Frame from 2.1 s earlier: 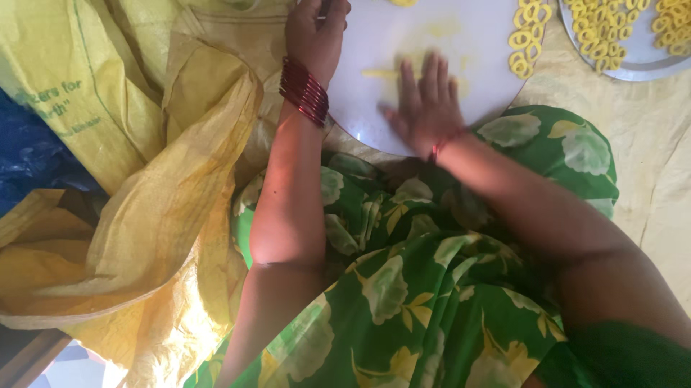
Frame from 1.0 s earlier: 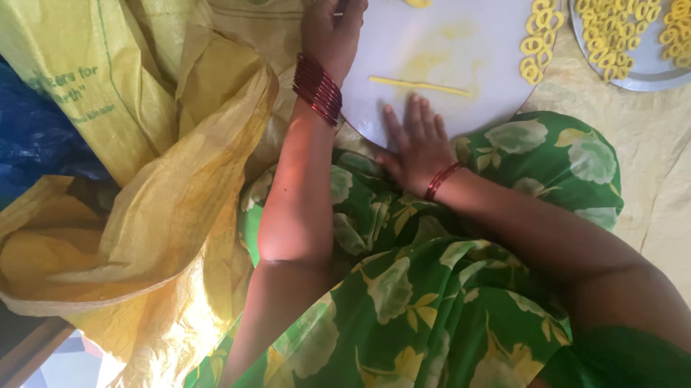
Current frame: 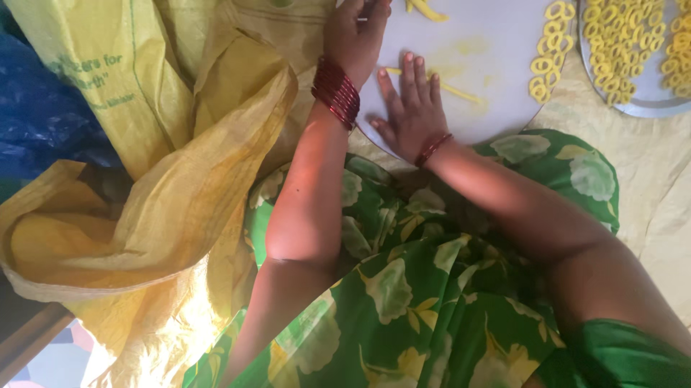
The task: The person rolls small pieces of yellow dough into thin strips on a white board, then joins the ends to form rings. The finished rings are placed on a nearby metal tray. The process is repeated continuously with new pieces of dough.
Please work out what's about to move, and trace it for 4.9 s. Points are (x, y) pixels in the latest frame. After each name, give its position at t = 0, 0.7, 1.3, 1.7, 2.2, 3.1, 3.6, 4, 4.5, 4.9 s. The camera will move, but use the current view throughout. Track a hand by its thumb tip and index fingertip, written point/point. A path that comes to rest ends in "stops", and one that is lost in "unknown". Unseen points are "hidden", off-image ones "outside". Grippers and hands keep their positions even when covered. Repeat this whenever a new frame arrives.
long yellow dough strip: (441, 85) (431, 83) (435, 83) (434, 83) (444, 59) (441, 93) (438, 85) (437, 90) (437, 80) (433, 85)
left hand: outside/(385, 8) outside/(386, 5) (386, 1)/(384, 6) outside/(384, 2) outside/(385, 3) (390, 24)/(375, 22) (393, 22)/(381, 20) (389, 15)/(384, 20) stops
right hand: (370, 121)/(382, 69) (365, 135)/(369, 83) (365, 132)/(373, 81) (373, 159)/(382, 107) (404, 92)/(433, 44) (409, 163)/(429, 117) (416, 134)/(444, 90) (417, 162)/(439, 117) (419, 144)/(445, 104) (410, 136)/(436, 91)

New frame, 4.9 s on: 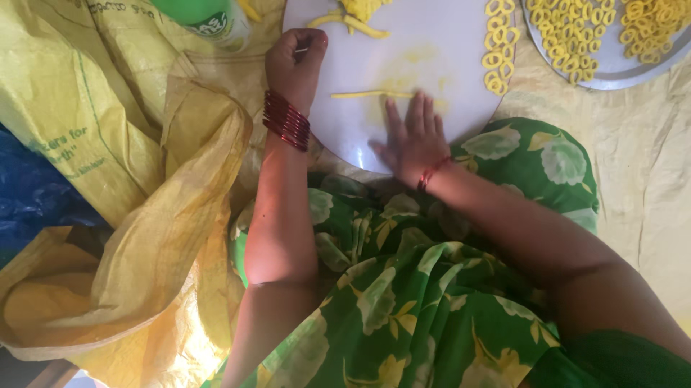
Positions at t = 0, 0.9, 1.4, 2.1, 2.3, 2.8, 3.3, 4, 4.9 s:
long yellow dough strip: (383, 93) (381, 86) (385, 87) (385, 87) (385, 87) (385, 87) (383, 86) (363, 98) (365, 102)
small yellow dough piece: hidden hidden hidden hidden hidden hidden hidden (395, 109) (412, 80)
left hand: (322, 38)/(322, 40) (324, 38)/(322, 38) (326, 38)/(323, 38) (323, 40)/(322, 40) (323, 40)/(321, 40) (327, 42)/(325, 40) (360, 73)/(359, 47) (368, 86)/(372, 77) (356, 64)/(355, 51)
right hand: (375, 143)/(393, 96) (374, 126)/(391, 79) (372, 187)/(371, 138) (366, 168)/(367, 132) (367, 168)/(366, 131) (410, 122)/(409, 117) (401, 106)/(402, 101) (400, 98)/(392, 93) (426, 79)/(414, 70)

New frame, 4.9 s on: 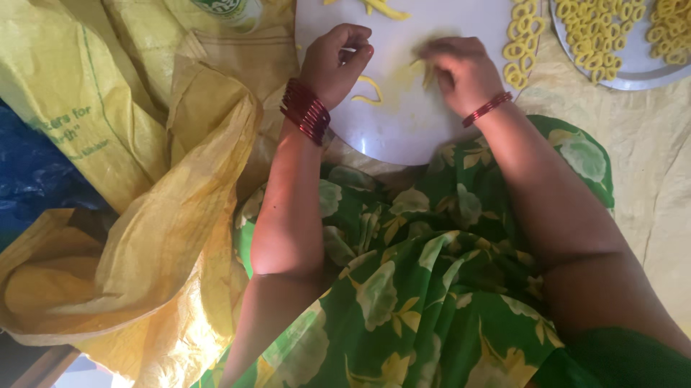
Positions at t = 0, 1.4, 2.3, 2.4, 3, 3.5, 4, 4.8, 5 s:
small yellow dough piece: (425, 69) (418, 72) (419, 67) (417, 68) (418, 76) (409, 80) (388, 76) stops
left hand: (368, 50)/(367, 36) (368, 50)/(366, 35) (369, 50)/(367, 35) (369, 50)/(367, 35) (369, 50)/(367, 34) (384, 65)/(381, 55) (387, 77)/(382, 65) (386, 78)/(390, 66) (386, 79)/(390, 70)
right hand: (440, 69)/(428, 58) (421, 86)/(413, 63) (428, 73)/(422, 62) (426, 73)/(421, 63) (418, 78)/(421, 73) (413, 68)/(415, 63) (394, 87)/(399, 69) (401, 77)/(401, 67) (400, 77)/(399, 69)

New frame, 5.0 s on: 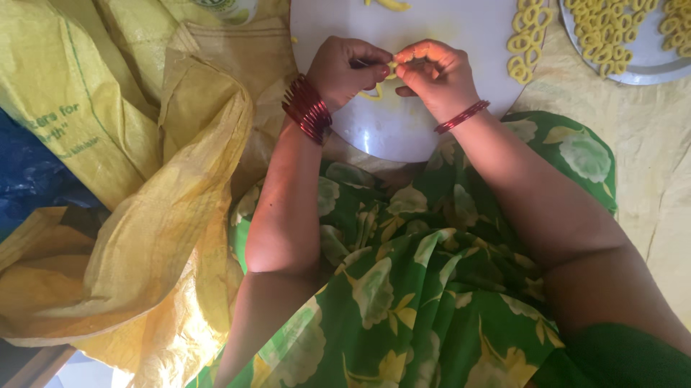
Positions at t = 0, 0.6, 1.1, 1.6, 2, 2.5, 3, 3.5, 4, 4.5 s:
long yellow dough strip: (378, 92) (378, 92) (378, 92) (378, 92) (378, 92) (378, 92) (378, 92) (365, 81) (376, 85) (375, 78)
left hand: (387, 72)/(391, 62) (384, 65)/(387, 56) (379, 55)/(380, 59) (376, 45)/(377, 56) (379, 55)/(378, 52) (361, 35)/(363, 28) (345, 14)/(347, 20) (336, 14)/(340, 21) (343, 21)/(343, 27) (368, 78)/(375, 57)
right hand: (401, 69)/(399, 61) (405, 58)/(400, 50) (408, 67)/(400, 43) (400, 65)/(402, 40) (403, 64)/(407, 36) outside (497, 8)/outside (365, 110)/(362, 97) (439, 71)/(435, 68) (384, 84)/(385, 78)

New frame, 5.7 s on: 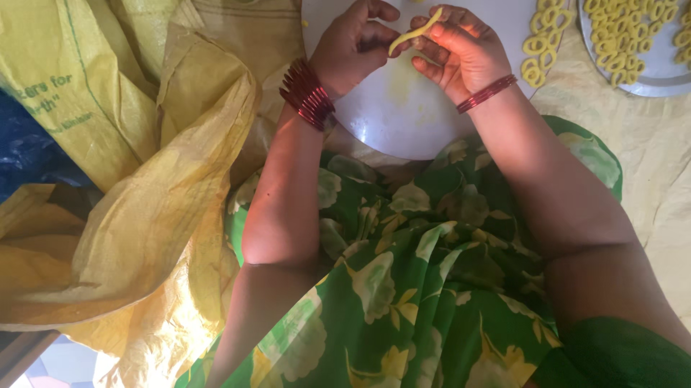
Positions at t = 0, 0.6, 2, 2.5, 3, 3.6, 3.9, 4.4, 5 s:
long yellow dough strip: (416, 32) (411, 39) (406, 43) (400, 45) (403, 42) (404, 33) (405, 38) (397, 51) (401, 47)
left hand: (381, 56)/(391, 20) (395, 34)/(398, 33) (396, 42)/(398, 37) (393, 44)/(396, 38) (389, 36)/(395, 39) (387, 30)/(396, 26) (391, 33)/(397, 34) (394, 40)/(391, 44) (394, 40)/(398, 39)
right hand: (438, 27)/(439, 17) (431, 26)/(428, 20) (418, 48)/(419, 15) (413, 44)/(427, 15) (424, 35)/(435, 2) (425, 38)/outside (420, 39)/outside (411, 52)/(425, 8) (411, 46)/(431, 5)

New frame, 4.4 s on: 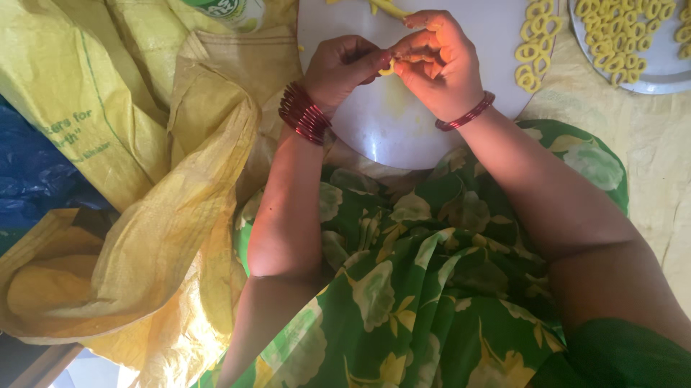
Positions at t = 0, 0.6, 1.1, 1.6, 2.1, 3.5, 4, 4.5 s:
long yellow dough strip: (388, 67) (391, 62) (393, 63) (395, 55) (388, 57) (407, 40) hidden hidden
left hand: (382, 56)/(382, 60) (383, 57)/(388, 55) (385, 58)/(390, 55) (382, 59)/(388, 48) (383, 61)/(388, 57) (383, 63)/(387, 34) (362, 43)/(364, 31) (351, 33)/(353, 22)
right hand: (398, 67)/(407, 25) (399, 61)/(415, 22) (403, 56)/(420, 16) (415, 48)/(426, 10) (412, 54)/(418, 18) (419, 44)/(430, 16) outside outside

